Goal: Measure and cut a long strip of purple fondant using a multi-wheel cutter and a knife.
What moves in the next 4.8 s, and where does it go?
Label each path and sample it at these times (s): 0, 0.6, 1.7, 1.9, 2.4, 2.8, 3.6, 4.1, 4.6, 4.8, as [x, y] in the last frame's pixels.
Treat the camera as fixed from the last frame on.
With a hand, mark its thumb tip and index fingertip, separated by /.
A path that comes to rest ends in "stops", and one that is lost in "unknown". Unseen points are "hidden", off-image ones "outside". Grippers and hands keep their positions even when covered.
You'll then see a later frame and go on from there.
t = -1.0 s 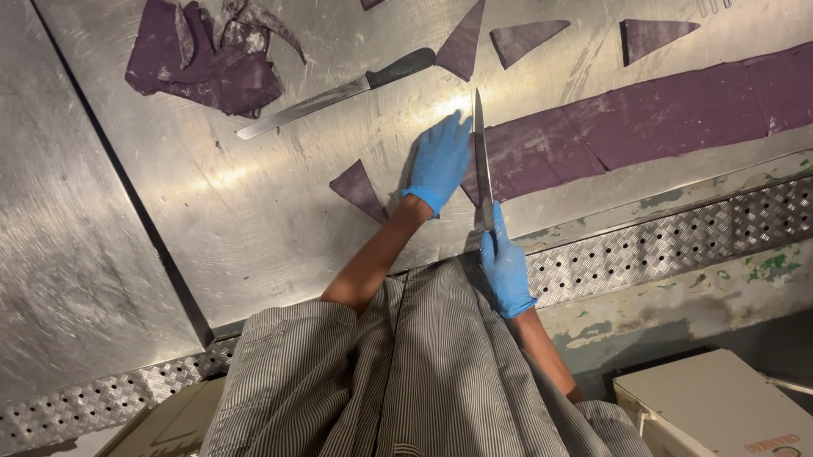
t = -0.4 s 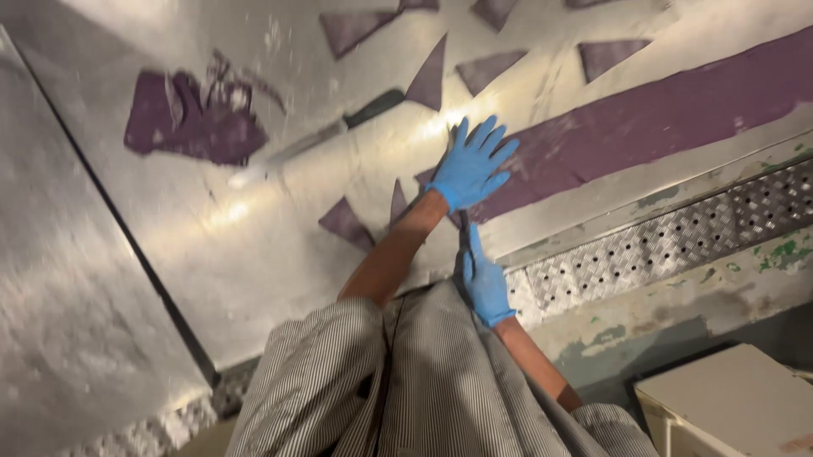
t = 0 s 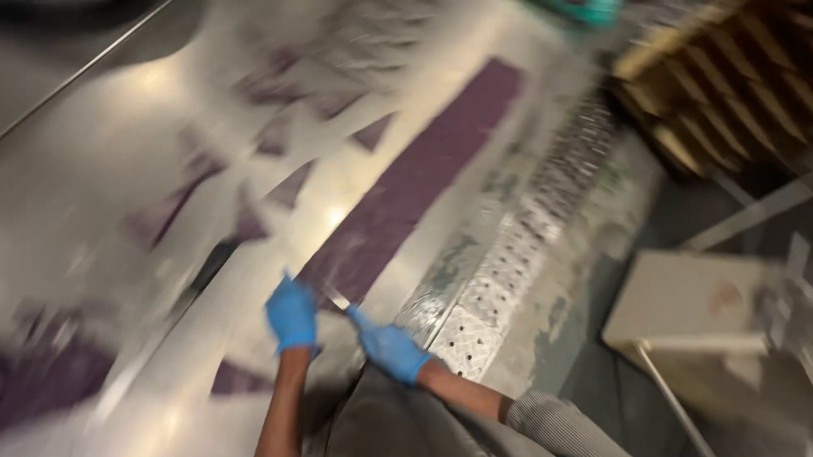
large pointed chef's knife: [335, 297] [352, 279] [381, 253] [380, 259] [383, 255] [385, 255] [381, 252] [408, 208] [409, 211] [383, 236]
purple fondant triangle: hidden [336, 324] [307, 287] stops
purple fondant triangle: hidden hidden hidden hidden [384, 276] [378, 270] [368, 260] [372, 278] [129, 228] [131, 275]
left hand: [299, 288]/[291, 279] [330, 328]/[320, 311] [390, 288]/[370, 275] [396, 290]/[375, 279] [371, 198]/[347, 172] [365, 237]/[338, 226] [387, 264]/[380, 273] [371, 275]/[362, 272] [181, 241]/[153, 238] [268, 281]/[276, 296]
right hand: [363, 336]/[356, 306] [394, 318]/[379, 291] [435, 275]/[415, 252] [433, 280]/[411, 256] [428, 278]/[408, 253] [426, 279]/[408, 253] [428, 275]/[409, 251] [450, 254]/[440, 226] [434, 270]/[434, 236] [413, 291]/[412, 258]

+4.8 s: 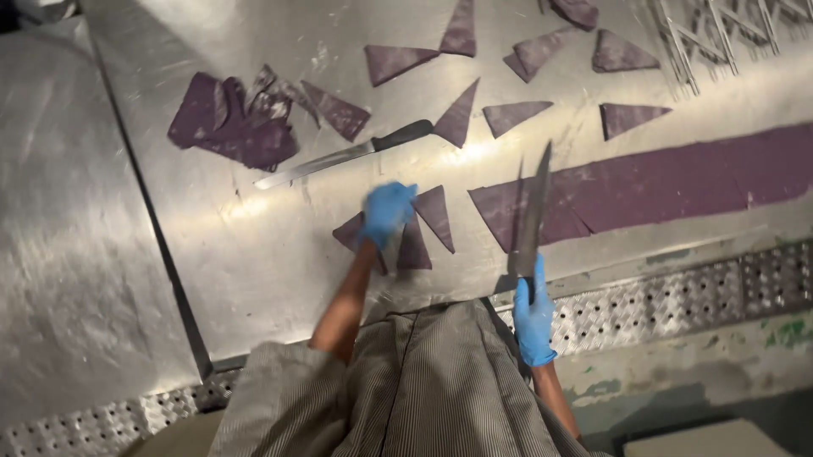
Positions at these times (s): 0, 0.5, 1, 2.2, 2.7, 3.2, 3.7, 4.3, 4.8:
large pointed chef's knife: [533, 218] [505, 223] [508, 221] [512, 231] [509, 223] [542, 229] [534, 212] [548, 227] [541, 219]
purple fondant triangle: hidden hidden hidden [502, 241] [494, 227] [483, 258] [475, 221] stops
left hand: [416, 188]/[411, 202] [485, 213]/[489, 184] [471, 207]/[484, 182] [513, 186]/[511, 156] [487, 209]/[491, 196] [487, 250]/[498, 234] [521, 261]/[514, 233] [564, 196]/[558, 163] [566, 175]/[565, 135]
right hand: [522, 280]/[542, 255] [500, 281]/[520, 253] [510, 276]/[525, 247] [507, 286]/[522, 256] [505, 282]/[521, 253] [539, 294]/[553, 266] [564, 272]/[565, 239] stops

